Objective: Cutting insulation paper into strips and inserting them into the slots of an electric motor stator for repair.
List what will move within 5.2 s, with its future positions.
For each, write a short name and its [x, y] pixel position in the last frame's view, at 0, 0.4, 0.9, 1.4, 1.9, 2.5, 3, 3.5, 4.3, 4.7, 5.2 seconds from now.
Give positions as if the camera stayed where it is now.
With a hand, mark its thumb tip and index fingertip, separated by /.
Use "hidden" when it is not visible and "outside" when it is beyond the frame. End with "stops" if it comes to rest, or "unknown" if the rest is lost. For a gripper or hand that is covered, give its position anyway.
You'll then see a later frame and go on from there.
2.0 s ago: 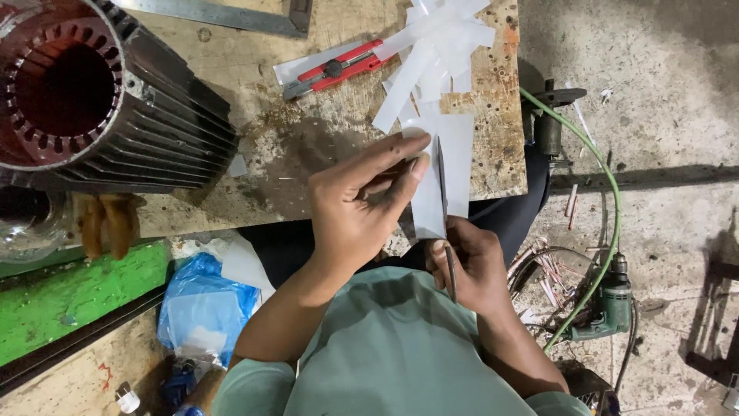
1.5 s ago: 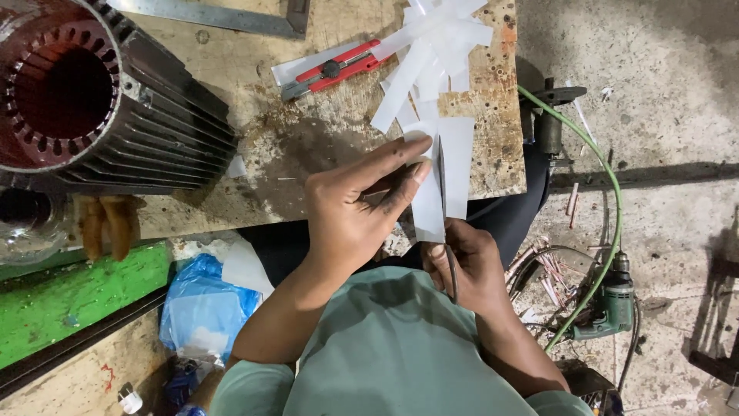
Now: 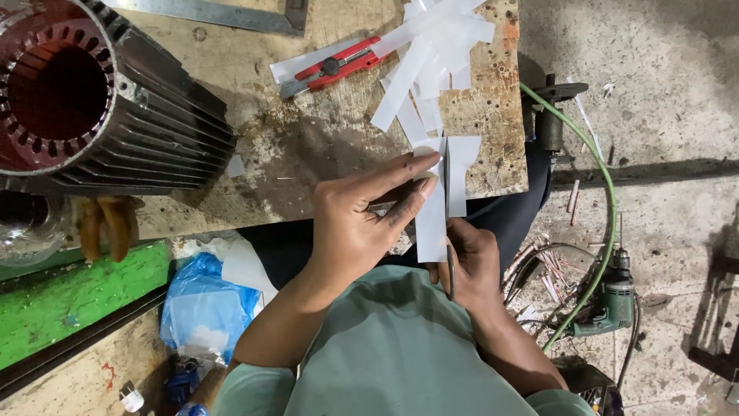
orange-handled scissors: [448, 220] [452, 220] [418, 220] [410, 216] [445, 216] [488, 121] [456, 161] stops
red utility knife: [331, 67] [331, 67] [331, 67] [331, 67] [331, 67] [331, 67] [331, 67] [331, 67] [328, 20] [311, 52] [265, 65]
white paper strip: [431, 206] [434, 211] [405, 204] [395, 198] [354, 152] [346, 57] [459, 118] [566, 186] hidden hidden hidden
white paper strip offcut: hidden hidden [426, 179] [416, 179] [434, 159] stops
white paper strip: [404, 35] [404, 35] [404, 35] [404, 35] [404, 35] [404, 35] [404, 35] [404, 35] outside outside [396, 9]
left hand: [430, 185]/[433, 157] [434, 190]/[439, 164] [397, 187]/[406, 159] [387, 179]/[395, 156] [349, 142]/[337, 98] [339, 66]/[303, 7] [444, 105]/[430, 53] [384, 73]/[380, 24] [312, 45]/outside [292, 98]/[299, 34] [387, 103]/[353, 54]
right hand: [435, 233]/[424, 249] [436, 231]/[423, 245] [415, 224]/[398, 238] [407, 223]/[403, 253] [441, 227]/[439, 231] [479, 144]/[487, 134] [493, 134]/[480, 118] [612, 168]/[623, 159] [373, 25]/[370, 31] outside [412, 30]/outside

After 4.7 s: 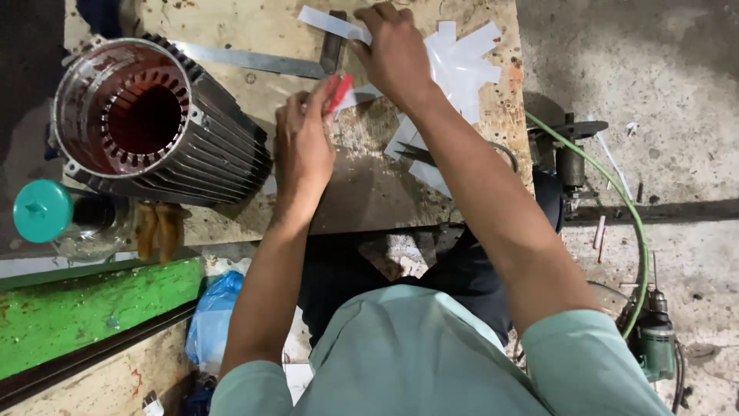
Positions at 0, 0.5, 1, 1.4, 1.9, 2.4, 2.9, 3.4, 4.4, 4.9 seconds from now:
orange-handled scissors: [425, 157] [425, 157] [425, 157] [425, 157] [425, 157] [425, 157] [425, 157] [425, 157] [531, 215] [603, 216]
red utility knife: [336, 95] [298, 106] [296, 110] [339, 29] [399, 27] stops
finned motor stator: [159, 124] [159, 124] [159, 124] [158, 130] [250, 116] [322, 137] [336, 146] [329, 142] stops
pile of white paper strips: [458, 72] [458, 72] [458, 72] [458, 72] [458, 72] [458, 72] [458, 72] [436, 100] [430, 126] [442, 131]
white paper strip: [335, 24] [410, 61] [407, 76] stops
left hand: [319, 132]/[327, 81] [400, 137]/[372, 96] [62, 163]/outside [82, 137]/[45, 78] [207, 139]/[143, 30] [376, 218]/[399, 180] [325, 163]/[340, 123] [408, 278]/[411, 250] [504, 97]/[472, 69] [481, 105]/[463, 98]
right hand: [359, 46]/[360, 14] [423, 77]/[430, 50] [344, 117]/[295, 92] [355, 57]/[354, 26] [289, 54]/[271, 13] [411, 181]/[414, 150] [452, 186]/[466, 152] [437, 85]/[450, 57] [512, 181]/[511, 173] [583, 179]/[578, 186]

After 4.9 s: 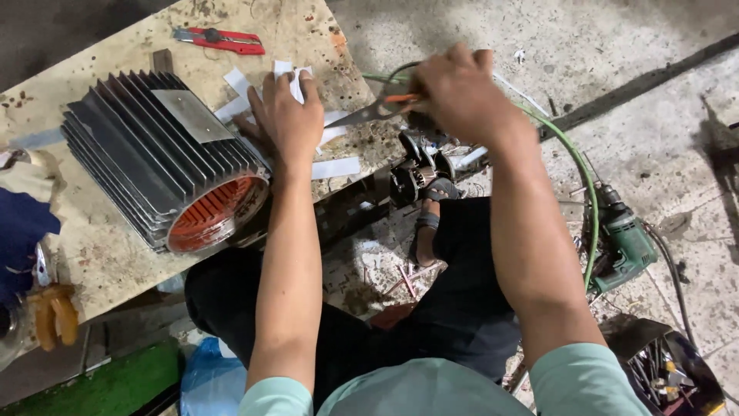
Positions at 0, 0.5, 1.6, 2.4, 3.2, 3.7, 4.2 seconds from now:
orange-handled scissors: [381, 109] [333, 48] [298, 71] stops
yellow-handled pliers: [51, 298] [51, 298] [51, 298] [51, 298] [42, 291] [40, 293] [280, 186]
pile of white paper strips: [283, 110] [293, 132] [296, 129] [287, 131] [274, 140] stops
left hand: [305, 72]/[298, 76] [329, 111]/[307, 97] [307, 91]/[296, 89] [307, 85]/[298, 76] [54, 277]/[29, 290] [63, 287]/[31, 286] [298, 191]/[272, 159]
right hand: [410, 97]/[415, 106] [347, 58]/[356, 61] [276, 313]/[289, 281] [320, 359]/[310, 337] [312, 141]/[317, 124] [296, 133]/[300, 119] [279, 234]/[261, 192]

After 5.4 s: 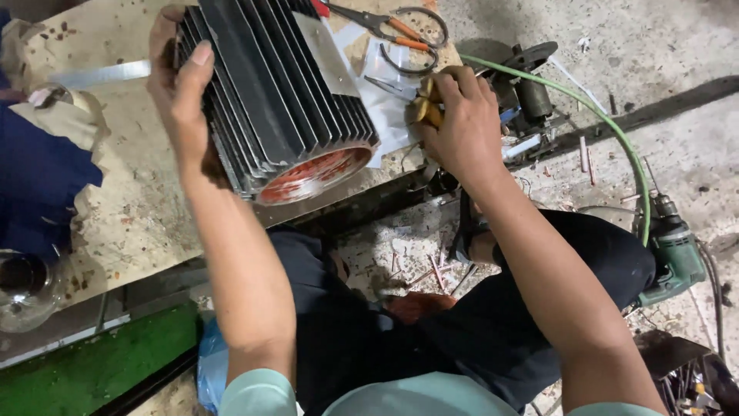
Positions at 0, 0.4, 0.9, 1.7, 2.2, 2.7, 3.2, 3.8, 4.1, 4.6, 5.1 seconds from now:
finned motor stator: [277, 95] [291, 94] [308, 97] stops
yellow-handled pliers: [423, 102] [424, 97] [467, 87] [490, 182] [520, 170] [495, 191] [507, 186] [478, 182] [472, 206] [481, 198] [478, 209]
white insulation paper strip: hidden hidden hidden [437, 148] [454, 170] [455, 189] [445, 187] [421, 189] [424, 193] [433, 187] [437, 196]
left hand: [205, 50]/[189, 5] [217, 51]/[199, 4] [230, 52]/[213, 7] [433, 163]/[448, 144] [442, 166]/[448, 172] [447, 171]/[453, 161] [439, 177]/[449, 166] [428, 196]/[425, 191] [426, 197]/[428, 190] [428, 193]/[435, 181] [429, 194]/[436, 185]
right hand: [420, 119]/[436, 80] [419, 113]/[442, 97] [447, 101]/[455, 99] [450, 187]/[478, 177] [481, 173]/[501, 176] [486, 185]/[473, 184] [469, 189]/[481, 204] [432, 192]/[453, 193] [438, 187]/[459, 212] [449, 181]/[451, 186] [445, 190]/[451, 196]

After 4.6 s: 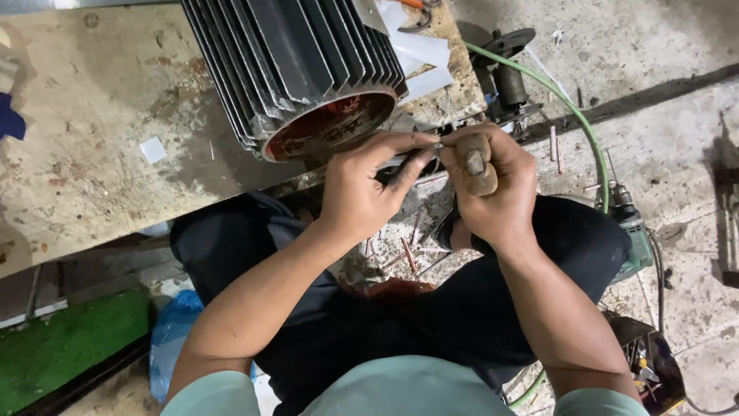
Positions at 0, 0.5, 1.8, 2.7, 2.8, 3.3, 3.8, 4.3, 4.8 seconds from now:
yellow-handled pliers: [477, 164] [473, 176] [495, 171] [483, 160] [480, 166] [448, 185] [440, 181] [460, 183] [493, 175]
white insulation paper strip: [430, 148] [433, 159] [422, 166] [418, 157] [410, 150] [393, 157] [391, 169] [416, 170] [438, 176]
left hand: [425, 153]/[434, 140] [426, 156]/[435, 145] [428, 166]/[435, 157] [417, 166]/[424, 153] [412, 164]/[417, 147] [409, 161]/[411, 144] [416, 164]/[416, 147] [418, 156]/[404, 142] [438, 179]/[446, 151]
right hand: [446, 143]/[448, 149] [441, 153]/[448, 159] [448, 178]/[451, 175] [438, 175]/[442, 151] [438, 191]/[443, 163] [427, 198]/[421, 179] [415, 185]/[425, 161] [420, 212]/[429, 196] [448, 175]/[456, 182]

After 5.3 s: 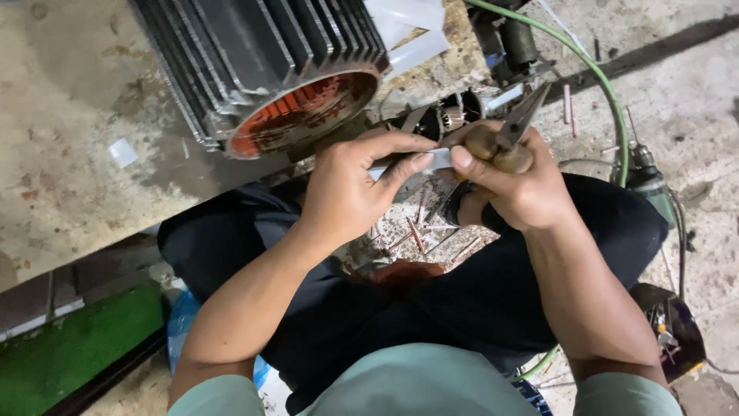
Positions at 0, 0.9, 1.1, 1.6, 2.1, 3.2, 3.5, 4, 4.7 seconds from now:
yellow-handled pliers: [503, 144] [499, 159] [497, 170] [489, 180] [475, 183] [437, 176] [453, 163] [447, 169] [403, 39]
white insulation paper strip: [421, 162] [425, 158] [425, 164] [413, 158] [403, 160] [380, 148] [386, 139] [401, 152] [396, 129]
left hand: [426, 164]/[431, 144] [440, 165]/[439, 141] [435, 155]/[439, 141] [430, 153]/[431, 143] [423, 151]/[427, 141] [398, 137]/[398, 123] [407, 146]/[407, 121] [409, 154]/[411, 139] [392, 127]/[404, 109]
right hand: [451, 156]/[446, 158] [454, 145]/[459, 138] [446, 156]/[454, 147] [431, 174]/[449, 152] [424, 179]/[442, 163] [416, 187]/[414, 158] [418, 167]/[432, 148] [411, 173]/[424, 156] [400, 54]/[415, 28]

